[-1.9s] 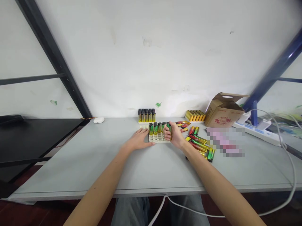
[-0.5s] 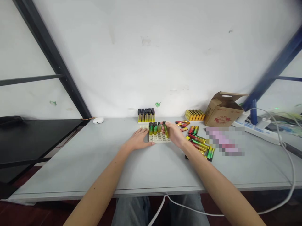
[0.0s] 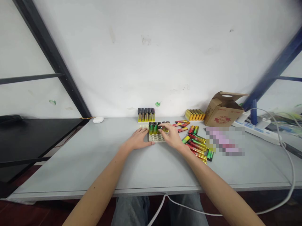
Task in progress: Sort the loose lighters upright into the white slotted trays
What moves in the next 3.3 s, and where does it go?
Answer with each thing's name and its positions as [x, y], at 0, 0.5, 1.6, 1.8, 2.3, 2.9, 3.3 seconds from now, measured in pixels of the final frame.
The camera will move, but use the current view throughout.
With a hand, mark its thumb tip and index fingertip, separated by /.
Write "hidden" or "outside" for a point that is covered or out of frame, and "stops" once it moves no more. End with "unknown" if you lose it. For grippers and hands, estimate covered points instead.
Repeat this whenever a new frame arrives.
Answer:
green and gold lighter: hidden hidden [184, 140] [182, 139] [168, 117] [170, 124] [169, 123]
right hand: [161, 130]/[158, 127] [163, 128]/[159, 124] [184, 143]/[180, 142] [180, 141]/[178, 139] [166, 116]/[164, 112] [170, 114]/[167, 119] [170, 113]/[164, 118]

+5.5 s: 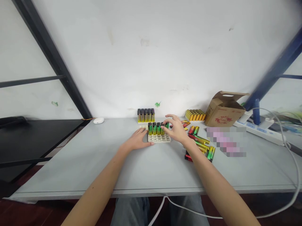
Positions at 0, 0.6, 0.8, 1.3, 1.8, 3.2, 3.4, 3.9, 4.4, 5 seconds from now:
green and gold lighter: hidden hidden hidden hidden hidden [177, 123] [179, 122] [178, 124] [176, 124] [171, 125]
right hand: [162, 127]/[163, 125] [163, 125]/[164, 125] [163, 125]/[164, 124] [164, 124]/[164, 120] [182, 130]/[179, 129] [181, 112]/[177, 121] [180, 115]/[180, 124] [177, 117]/[178, 126] [177, 116]/[175, 124] [169, 123]/[168, 121]

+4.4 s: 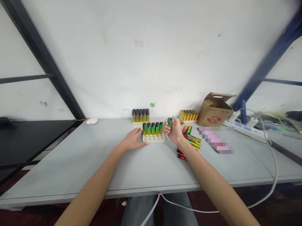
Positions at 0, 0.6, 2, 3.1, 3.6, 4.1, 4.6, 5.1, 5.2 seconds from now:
green and gold lighter: [170, 124] [165, 126] [162, 128] stops
right hand: [171, 117]/[169, 124] [163, 123]/[163, 121] [163, 126]/[162, 120] [163, 128]/[159, 121] [171, 125]/[169, 121] [164, 133]/[160, 129] [164, 132]/[163, 129] [171, 130]/[165, 125] [170, 130]/[166, 124]

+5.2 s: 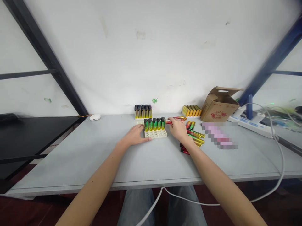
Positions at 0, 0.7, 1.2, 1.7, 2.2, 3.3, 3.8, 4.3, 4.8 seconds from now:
green and gold lighter: hidden hidden hidden [192, 130] [174, 112] [168, 118] [162, 118] [153, 122] [150, 124]
right hand: [173, 125]/[168, 120] [174, 125]/[173, 124] [198, 127]/[194, 127] [192, 130]/[193, 129] [175, 106]/[172, 110] [170, 110]/[170, 120] [167, 111]/[162, 118] [154, 127]/[154, 124] [153, 125]/[152, 122]

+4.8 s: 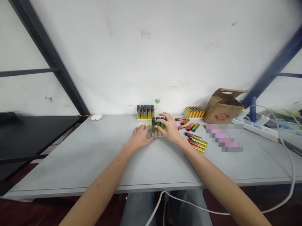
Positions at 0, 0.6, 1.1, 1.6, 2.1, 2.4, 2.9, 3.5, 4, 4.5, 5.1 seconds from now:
green and gold lighter: [195, 127] [195, 127] [195, 127] [195, 127] [194, 127] [194, 127] [196, 117] [183, 111] [179, 116] [172, 119] [170, 119]
right hand: [156, 126]/[155, 123] [154, 125]/[152, 122] [155, 128]/[152, 118] [189, 117]/[185, 111] [190, 128]/[188, 122] [189, 132]/[188, 125] [191, 115]/[193, 116] [195, 102]/[181, 112] [183, 107]/[178, 119] [176, 109]/[171, 120] [173, 110]/[168, 120]

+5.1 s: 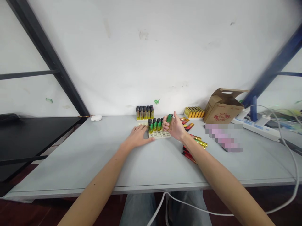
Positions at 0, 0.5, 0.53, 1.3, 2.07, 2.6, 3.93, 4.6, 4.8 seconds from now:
green and gold lighter: [169, 120] [160, 127] [159, 127] [155, 127] stops
green and gold lighter: [196, 137] [196, 137] [196, 137] [196, 137] hidden hidden [198, 131] [192, 113] [176, 112]
bunch of red and gold lighters: [192, 151] [192, 151] [192, 151] [192, 151] [192, 151] [191, 149] [185, 139] stops
right hand: [172, 111]/[167, 121] [161, 123]/[160, 120] [160, 123]/[160, 121] [157, 128]/[153, 126] [166, 122]/[162, 117] [188, 153]/[188, 136] [197, 133]/[196, 132] [196, 105]/[192, 108] [181, 102]/[178, 106]

